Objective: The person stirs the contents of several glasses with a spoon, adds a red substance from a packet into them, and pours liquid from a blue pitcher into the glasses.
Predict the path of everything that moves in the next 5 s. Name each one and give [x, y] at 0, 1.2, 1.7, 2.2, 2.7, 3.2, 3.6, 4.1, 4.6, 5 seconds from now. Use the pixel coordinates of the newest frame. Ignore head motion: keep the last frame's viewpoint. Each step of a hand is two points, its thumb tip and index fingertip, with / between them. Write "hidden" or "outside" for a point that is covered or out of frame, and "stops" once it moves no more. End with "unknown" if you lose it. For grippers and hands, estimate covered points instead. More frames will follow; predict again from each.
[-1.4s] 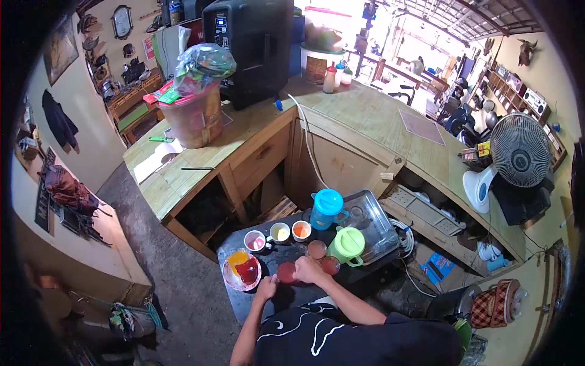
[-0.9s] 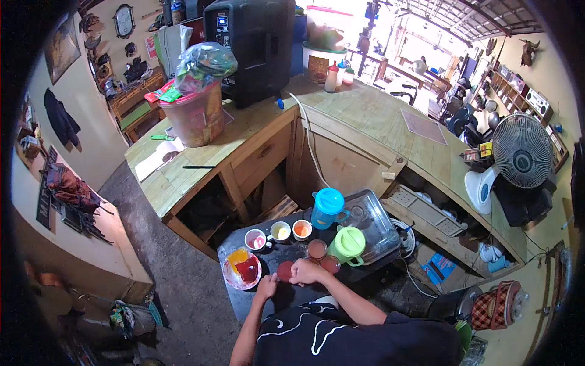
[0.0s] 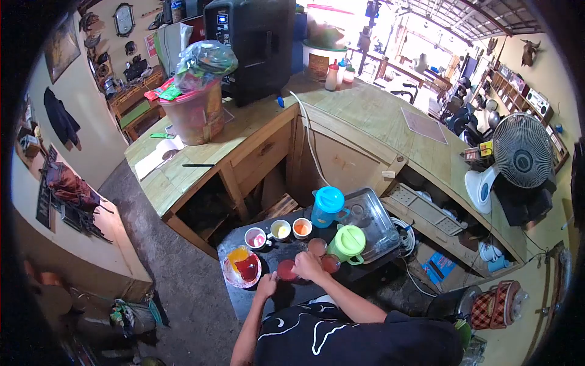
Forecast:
right hand: [294, 269]/[300, 268] [294, 273]/[299, 271] [289, 272]/[295, 270] [293, 271]/[298, 269] [287, 281]/[291, 279] [290, 269]/[295, 267] [294, 270]/[298, 268] [292, 282]/[297, 280] [292, 268]/[299, 266] [293, 266]/[299, 265]

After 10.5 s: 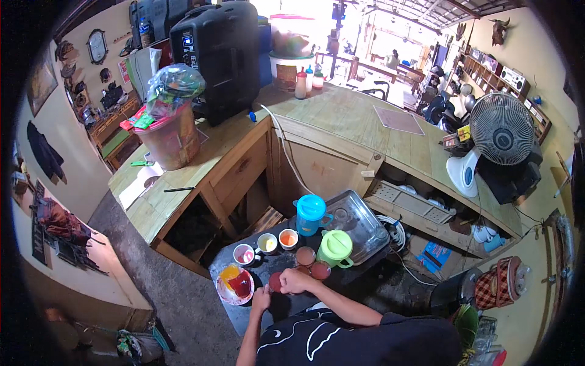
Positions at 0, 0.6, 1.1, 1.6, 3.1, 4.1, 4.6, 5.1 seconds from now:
right hand: [283, 291]/[288, 288] [284, 280]/[289, 278] [283, 290]/[288, 285] [280, 287]/[285, 285] [280, 291]/[284, 289] [282, 277]/[287, 275] [285, 287]/[289, 284] [284, 291]/[287, 288]

